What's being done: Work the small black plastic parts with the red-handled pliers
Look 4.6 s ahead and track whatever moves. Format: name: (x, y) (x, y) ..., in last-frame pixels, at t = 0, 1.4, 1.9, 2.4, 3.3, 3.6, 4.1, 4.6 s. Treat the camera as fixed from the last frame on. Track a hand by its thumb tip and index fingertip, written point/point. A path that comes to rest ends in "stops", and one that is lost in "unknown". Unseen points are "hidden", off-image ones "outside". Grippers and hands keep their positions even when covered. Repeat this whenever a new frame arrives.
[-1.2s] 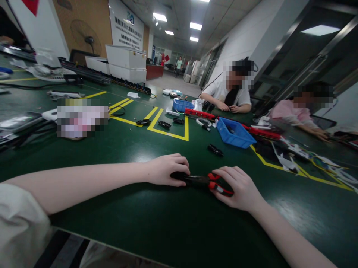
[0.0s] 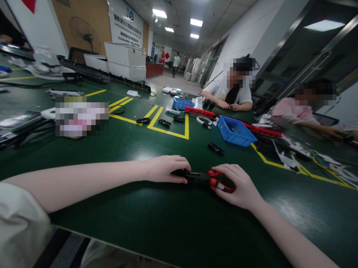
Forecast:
right hand: (215, 184)/(212, 171) (219, 182)/(216, 168) (218, 181)/(217, 168) (217, 181)/(217, 168) (218, 181)/(216, 165) (216, 181)/(215, 168) stops

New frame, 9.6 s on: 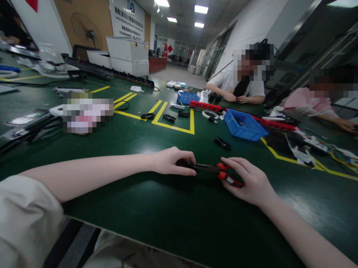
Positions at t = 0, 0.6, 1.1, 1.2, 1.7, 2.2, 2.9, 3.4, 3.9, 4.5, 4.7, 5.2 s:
left hand: (195, 175)/(194, 168) (195, 177)/(194, 169) (194, 180)/(194, 168) (193, 179)/(194, 169) (192, 172)/(192, 163) (193, 171)/(191, 162) (192, 171)/(192, 161) (193, 172)/(192, 162) (193, 170)/(193, 161) (192, 171)/(194, 160) (192, 170)/(193, 160) (192, 173)/(194, 164)
right hand: (224, 177)/(222, 160) (225, 178)/(220, 161) (225, 178)/(224, 166) (225, 178)/(224, 166) (223, 179)/(219, 167) (222, 178)/(220, 167) (223, 177)/(222, 165) (224, 175)/(223, 163) (223, 176)/(223, 164) (223, 178)/(219, 166) (224, 178)/(221, 167) (226, 176)/(225, 165)

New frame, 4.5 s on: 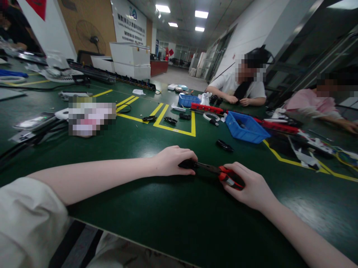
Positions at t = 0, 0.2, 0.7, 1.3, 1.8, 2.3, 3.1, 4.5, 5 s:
left hand: (193, 173)/(195, 163) (194, 173)/(195, 162) (194, 175)/(195, 166) (192, 172)/(199, 169) (190, 168)/(200, 167) (190, 168)/(201, 167) (190, 169)/(199, 166) (193, 177)/(192, 165) (192, 177)/(191, 167)
right hand: (225, 181)/(221, 169) (226, 181)/(223, 169) (228, 179)/(226, 167) (232, 176)/(228, 161) (231, 177)/(227, 162) (230, 176)/(227, 163) (223, 183)/(222, 171) (225, 178)/(226, 163) (222, 179)/(223, 165)

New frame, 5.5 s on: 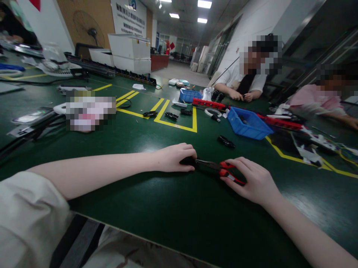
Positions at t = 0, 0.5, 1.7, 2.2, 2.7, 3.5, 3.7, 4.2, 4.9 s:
red-handled pliers: (220, 168) (225, 169) (225, 165) (223, 167) (225, 165) (228, 161) (226, 162) (227, 163) (229, 161)
right hand: (223, 176)/(225, 164) (226, 176)/(227, 163) (228, 173)/(228, 160) (227, 175)/(227, 162) (227, 174)/(227, 161) (230, 168)/(237, 149) (232, 168)/(234, 150) (234, 169)/(233, 153) (236, 167)/(236, 154)

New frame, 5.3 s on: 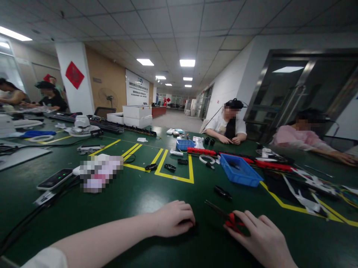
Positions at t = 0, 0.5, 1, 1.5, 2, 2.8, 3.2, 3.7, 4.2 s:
red-handled pliers: (228, 218) (226, 221) (225, 220) (222, 221) (222, 224) (209, 207) (206, 211) (209, 207) (207, 208)
small black plastic part: (188, 223) (188, 221) (187, 222) (188, 217) (188, 222) (183, 216) stops
left hand: (191, 227)/(194, 226) (193, 227)/(194, 225) (193, 228)/(193, 225) (193, 226)/(195, 214) (193, 230)/(196, 211) (189, 226)/(185, 214) (189, 226)/(185, 214) (189, 224)/(194, 209) (189, 226)/(187, 215)
right hand: (230, 224)/(233, 212) (231, 227)/(224, 211) (224, 225)/(222, 214) (220, 229)/(219, 209) (224, 227)/(220, 215) (211, 204)/(209, 203) (207, 206)/(206, 204) (214, 202)/(210, 202) (210, 203)/(207, 202)

